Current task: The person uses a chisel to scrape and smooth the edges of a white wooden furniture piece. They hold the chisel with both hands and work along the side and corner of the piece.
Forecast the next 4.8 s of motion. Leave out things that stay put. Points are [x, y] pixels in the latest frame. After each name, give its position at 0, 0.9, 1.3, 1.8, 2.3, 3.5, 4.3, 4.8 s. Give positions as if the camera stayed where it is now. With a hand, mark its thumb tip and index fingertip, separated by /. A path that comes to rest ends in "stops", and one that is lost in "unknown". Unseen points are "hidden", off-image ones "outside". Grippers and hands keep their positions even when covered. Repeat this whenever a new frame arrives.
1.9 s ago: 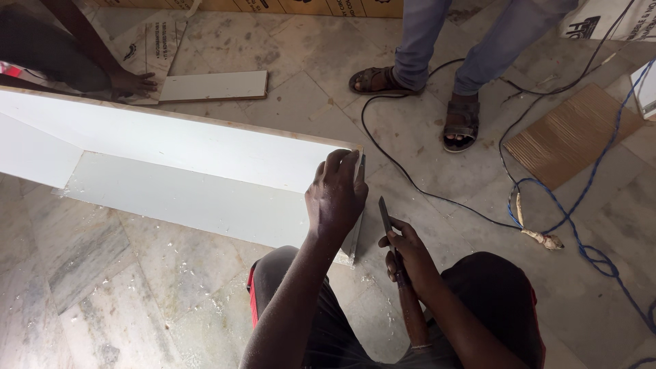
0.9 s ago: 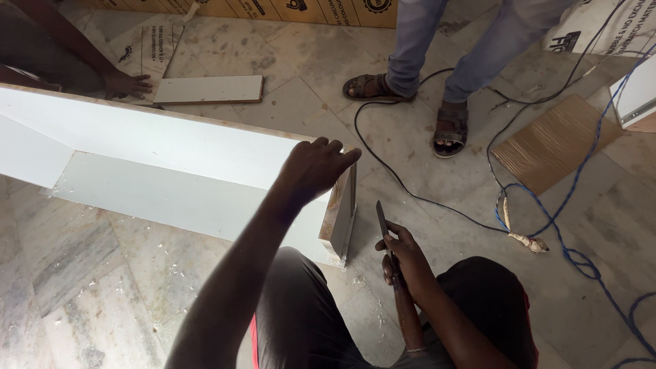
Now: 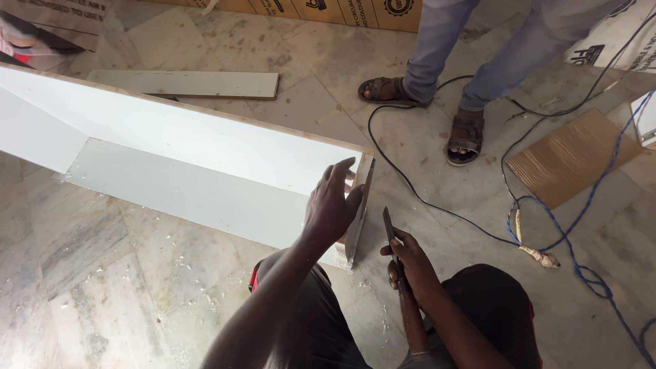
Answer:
chisel with wooden handle: [402, 280] [387, 282] [388, 283] [388, 282] [386, 282] [398, 277] [400, 277] [405, 280]
left hand: [363, 187]/[355, 162] [359, 184]/[360, 154] [353, 185]/[352, 150] [364, 174]/[352, 151] [365, 174]/[358, 152] [356, 157]/[351, 164] [366, 166]/[361, 161] [363, 162]/[357, 163]
right hand: [394, 241]/[389, 232] [375, 248]/[369, 236] [376, 249]/[372, 237] [376, 247]/[374, 235] [375, 246]/[372, 234] [387, 242]/[385, 229] [389, 243]/[387, 229] [393, 241]/[389, 228]

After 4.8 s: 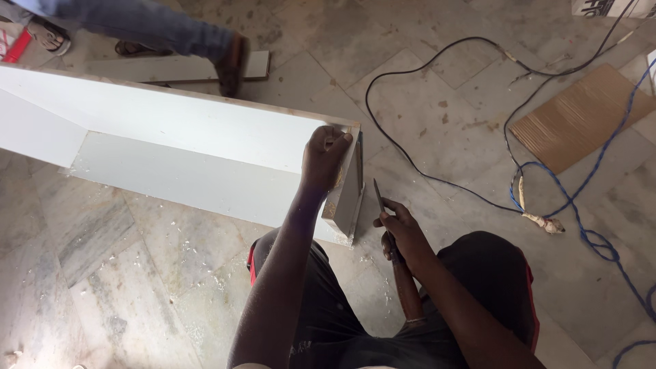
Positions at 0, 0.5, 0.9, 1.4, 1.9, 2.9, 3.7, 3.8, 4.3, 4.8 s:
chisel with wooden handle: [396, 252] [395, 256] [389, 277] [383, 279] [375, 277] [365, 270] [368, 275] [370, 282] [370, 275] [375, 278]
left hand: [348, 136]/[343, 137] [354, 131]/[351, 137] [365, 128]/[361, 133] [394, 161]/[370, 128] [382, 172]/[369, 127] [380, 172]/[367, 128] [376, 173]/[366, 129] [375, 172]/[365, 127] [375, 167]/[372, 126] [379, 166]/[375, 124]
right hand: [383, 214]/[381, 202] [380, 216]/[377, 212] [373, 236]/[365, 233] [368, 238]/[363, 236] [363, 238]/[356, 240] [356, 234]/[350, 236] [362, 236]/[359, 237] [363, 240]/[360, 238] [366, 238]/[363, 231] [367, 237]/[362, 231]

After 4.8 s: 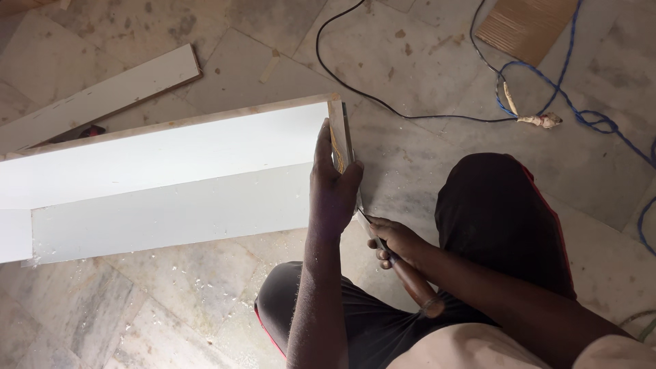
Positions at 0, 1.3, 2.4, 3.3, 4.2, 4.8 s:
left hand: [356, 168]/[330, 120] [355, 175]/[327, 127] [355, 178]/[326, 130] stops

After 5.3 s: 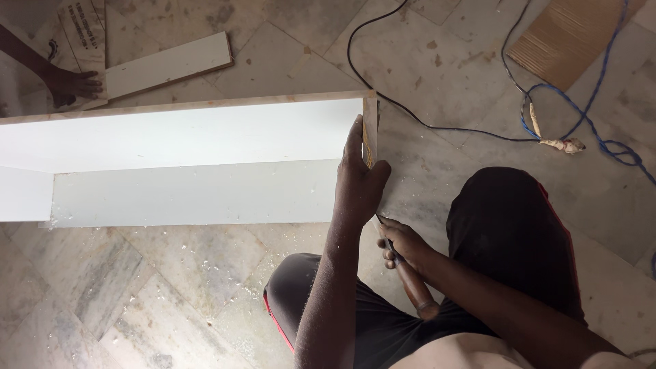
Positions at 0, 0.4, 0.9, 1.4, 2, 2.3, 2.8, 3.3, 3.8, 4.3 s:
chisel with wooden handle: [403, 265] [404, 265] [397, 261] [402, 266] [401, 259] [400, 261] [409, 270] [404, 260] [417, 273] [408, 285]
left hand: [382, 171]/[358, 120] [380, 170]/[355, 120] [380, 172]/[355, 123] [379, 169]/[354, 119] [380, 173]/[353, 122] [380, 171]/[354, 122] [378, 172]/[354, 122] [373, 169]/[351, 121] [419, 194]/[425, 180] [438, 194]/[422, 194]
right hand: [382, 226]/[376, 221] [384, 231]/[378, 221] [382, 227]/[377, 219] [384, 224]/[379, 217] [382, 224]/[377, 221] [381, 224]/[375, 218] [386, 228]/[381, 221] [383, 222]/[376, 223] [412, 271]/[414, 253] [406, 277]/[394, 260]

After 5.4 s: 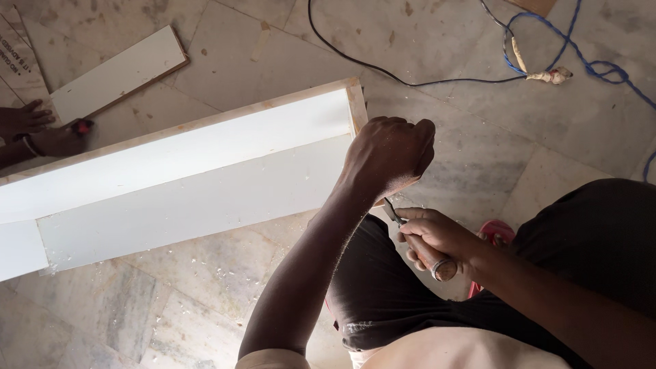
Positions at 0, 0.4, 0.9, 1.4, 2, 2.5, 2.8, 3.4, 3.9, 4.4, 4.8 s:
chisel with wooden handle: [414, 240] [409, 233] [402, 230] [405, 223] [398, 228] [404, 226] [405, 228] [403, 221] stops
left hand: [424, 140]/[412, 145] [423, 139]/[409, 145] [424, 137]/[411, 144] [423, 141]/[410, 146] [421, 138]/[413, 140] [343, 140]/[334, 128] [394, 217]/[403, 221] [399, 215]/[387, 205] stops
right hand: [411, 228]/[396, 217] [401, 223]/[386, 217] [397, 222]/[391, 224] [397, 213]/[392, 211] [398, 233]/[396, 222] [402, 233]/[398, 222] [404, 231]/[394, 225] [407, 230]/[395, 221] [408, 232]/[394, 217] stops

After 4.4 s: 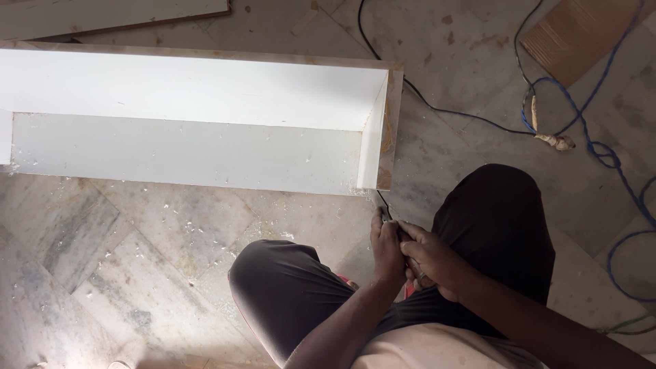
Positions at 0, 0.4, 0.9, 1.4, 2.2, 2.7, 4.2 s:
left hand: [390, 224]/[383, 206] [391, 225]/[386, 206] [391, 225]/[390, 208] [389, 226]/[385, 210] [390, 222]/[385, 208] [386, 220]/[392, 216] [383, 222]/[388, 218]

